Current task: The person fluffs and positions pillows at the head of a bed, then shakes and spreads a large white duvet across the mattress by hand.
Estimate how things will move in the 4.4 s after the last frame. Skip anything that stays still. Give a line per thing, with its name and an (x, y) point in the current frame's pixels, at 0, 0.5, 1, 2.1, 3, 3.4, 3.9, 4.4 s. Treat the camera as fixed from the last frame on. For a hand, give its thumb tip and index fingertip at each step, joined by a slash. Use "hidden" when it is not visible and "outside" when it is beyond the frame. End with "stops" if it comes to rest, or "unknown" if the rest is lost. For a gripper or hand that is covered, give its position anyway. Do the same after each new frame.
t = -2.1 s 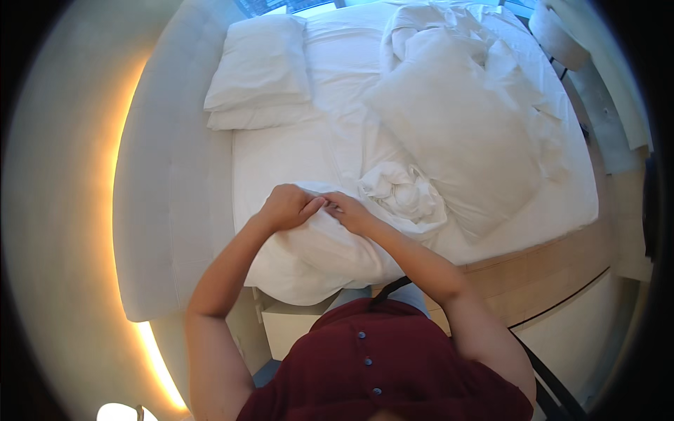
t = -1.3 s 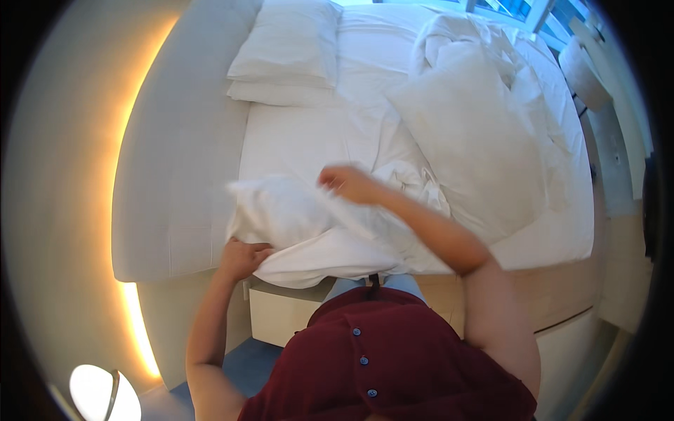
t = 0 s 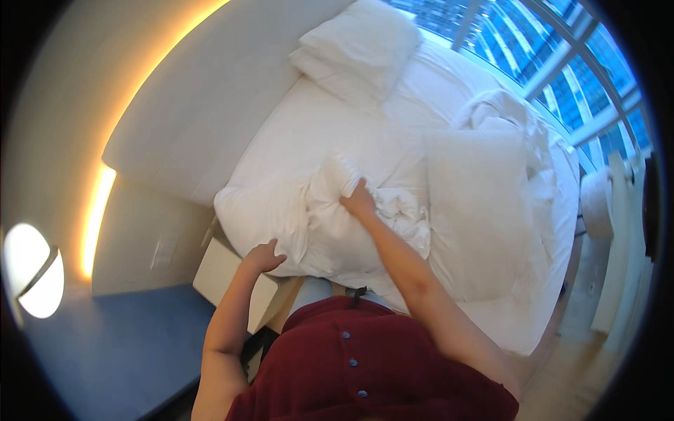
white pillow: (311, 221) (328, 250) (413, 218) (462, 177) (462, 177) (462, 177) (462, 177) (469, 166)
white pillowcase: (269, 221) (285, 244) (321, 230) (355, 164) stops
white bed sheet: (358, 132) (358, 132) (358, 132) (316, 155) (387, 111) (396, 148) (436, 87) (436, 87)
left hand: (289, 257)/(279, 238) (159, 206)/(173, 198) (273, 216)/(272, 224) (229, 209)/(229, 214) (380, 106)/(380, 109) (281, 203)/(263, 187) (252, 247)/(243, 244) (397, 165)/(398, 156)
right hand: (342, 201)/(362, 180) (440, 277)/(434, 252) (380, 236)/(382, 201) (346, 225)/(343, 211) (361, 64)/(356, 64) (425, 151)/(437, 144) (532, 225)/(534, 246) (545, 131)/(555, 116)

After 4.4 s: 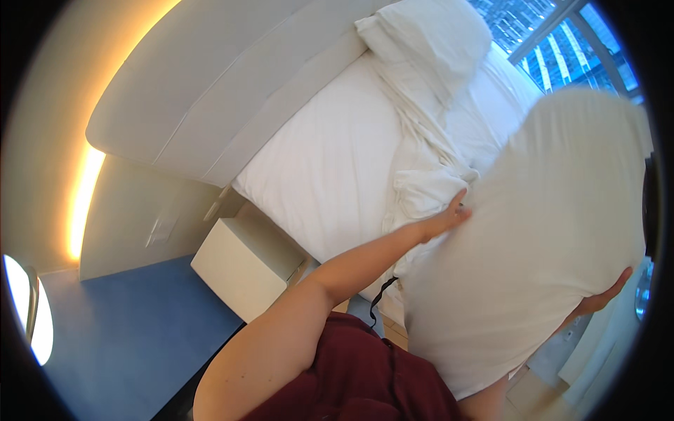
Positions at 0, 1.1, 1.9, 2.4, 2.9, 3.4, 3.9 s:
white pillow: (532, 242) (332, 153) (351, 162) stops
white pillow: (437, 37) (440, 36) (511, 190) (496, 301) (500, 297) (479, 294) (494, 311)
white pillowcase: (437, 37) (440, 36) (511, 190) (496, 301) (480, 320) (462, 312) (488, 334)
left hand: (467, 215)/(462, 196) (353, 183)/(339, 153) (505, 292)/(522, 292) (478, 230)/(480, 221) (509, 327)/(527, 326) (494, 301)/(496, 298) (479, 382)/(483, 361)
right hand: (616, 278)/(625, 257) (425, 65)/(442, 61) (523, 254)/(523, 241) (511, 377)/(511, 382) (490, 370)/(490, 373) (497, 345)/(508, 336) (521, 337)/(520, 337)

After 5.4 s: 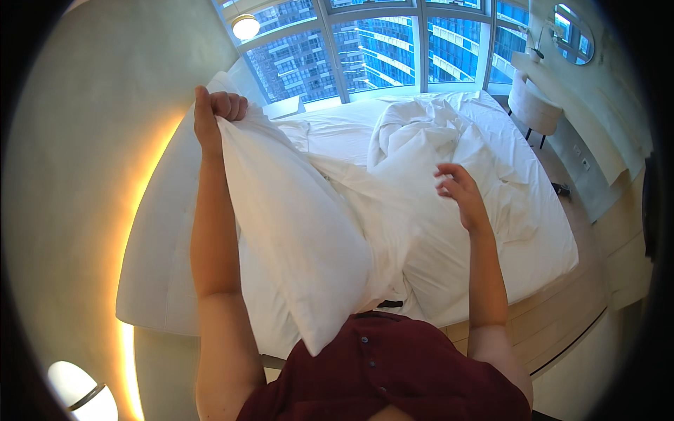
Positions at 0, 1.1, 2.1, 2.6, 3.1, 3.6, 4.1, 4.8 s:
white pillow: (421, 205) (421, 205) (421, 205) (421, 205) (421, 205) (421, 205) (415, 200) (269, 143)
white pillow: (300, 226) (379, 269) (186, 292) (241, 279) (287, 279) (248, 280) (267, 282) (267, 282)
white pillowcase: (374, 226) (423, 252) (489, 213) (487, 151) (424, 253) (425, 270) (378, 280) (372, 275)
left hand: (199, 86)/(215, 119) (365, 284)/(357, 262) (171, 315)/(167, 313) (168, 267)/(167, 267) (308, 280)/(310, 266) (296, 242)/(293, 229) (374, 253)/(384, 255) (254, 224)/(236, 209)
right hand: (444, 182)/(440, 169) (395, 250)/(388, 232) (565, 140)/(564, 148) (465, 80)/(459, 91) (446, 171)/(446, 170) (460, 213)/(474, 194) (462, 197)/(477, 189) (352, 98)/(342, 101)

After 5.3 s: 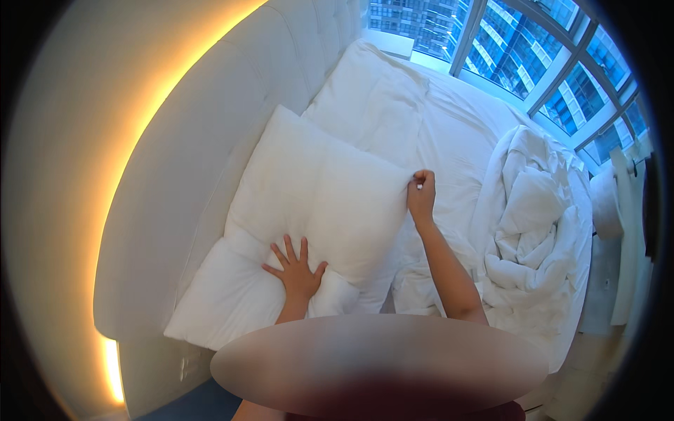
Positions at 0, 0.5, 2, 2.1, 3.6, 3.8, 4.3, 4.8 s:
white pillow: (321, 205) (329, 196) (308, 241) stops
white pillow: (369, 105) (373, 107) (553, 336) (549, 325) (535, 333) (514, 315) (523, 330) (569, 346)
white pillowcase: (369, 105) (374, 107) (557, 341) (554, 330) (530, 329) (518, 318) (514, 324) (558, 332)
left hand: (325, 263)/(303, 238) (327, 258)/(310, 236) (440, 240)/(424, 217) (471, 248)/(454, 224) (511, 358)/(519, 357) (505, 352)/(513, 354) (495, 321)/(485, 321) (549, 327)/(554, 310)
right hand: (414, 182)/(418, 175) (406, 149)/(406, 153) (503, 307)/(509, 304) (478, 323)/(483, 321) (459, 361)/(457, 352) (447, 383)/(441, 371) (508, 336)/(517, 330) (559, 330)/(560, 317)

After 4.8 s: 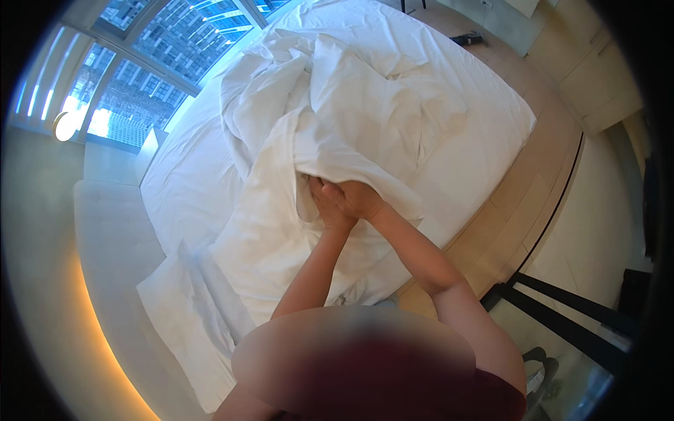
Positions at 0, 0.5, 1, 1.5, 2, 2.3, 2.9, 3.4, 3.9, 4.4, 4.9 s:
white pillow: (295, 226) (281, 237) (271, 255) (279, 288) (291, 303) (287, 241) (318, 277) hidden (175, 342) (200, 337) (199, 350)
white pillowcase: (295, 216) (294, 233) (271, 253) (272, 273) (278, 299) (271, 270) (289, 302) (250, 283) (245, 271) stops
white bed sheet: (190, 174) (190, 174) (190, 174) (190, 174) (190, 174) (190, 174) (190, 174) (190, 174) (190, 174) (190, 174) (190, 207)
left hand: (345, 181)/(326, 167) (301, 295)/(288, 295) (209, 228)/(210, 227) (321, 277)/(317, 280) (213, 283)/(204, 259) (227, 320)/(222, 312) (235, 328)/(234, 320) (285, 326)/(280, 319) (188, 333)/(183, 323) (205, 303)/(187, 301) (206, 304)/(187, 302)
right hand: (324, 191)/(320, 174) (296, 128)/(301, 137) (291, 354)/(287, 337) (319, 218)/(331, 167) (340, 383)/(304, 366) (543, 153)/(542, 128) (304, 320)/(291, 312) unknown

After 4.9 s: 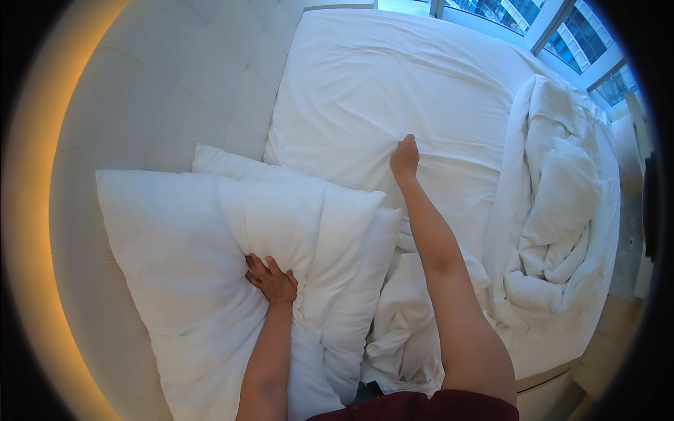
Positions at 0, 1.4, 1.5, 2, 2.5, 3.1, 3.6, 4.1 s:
white pillowcase: (405, 310) (405, 310) (405, 310) (405, 310) (471, 351) (447, 326) (474, 310) (537, 347)
large white duvet: (553, 200) (553, 200) (553, 200) (553, 200) (553, 200) (530, 256) (569, 277) (610, 306)
white bed sheet: (395, 132) (499, 307) (506, 333) (538, 344) (530, 366) (490, 336) (503, 329) (547, 336)
left hand: (287, 270)/(266, 255) (274, 245)/(259, 235) (274, 248)/(259, 238) (389, 321)/(390, 300) (478, 381)/(478, 366) (435, 364)/(416, 349) (472, 360)/(457, 346) (580, 326)/(591, 308)
right hand: (400, 143)/(404, 143) (451, 278)/(446, 266) (460, 314)/(456, 301) (605, 363)/(608, 352) (522, 370)/(538, 352) (517, 367)/(532, 353) unknown

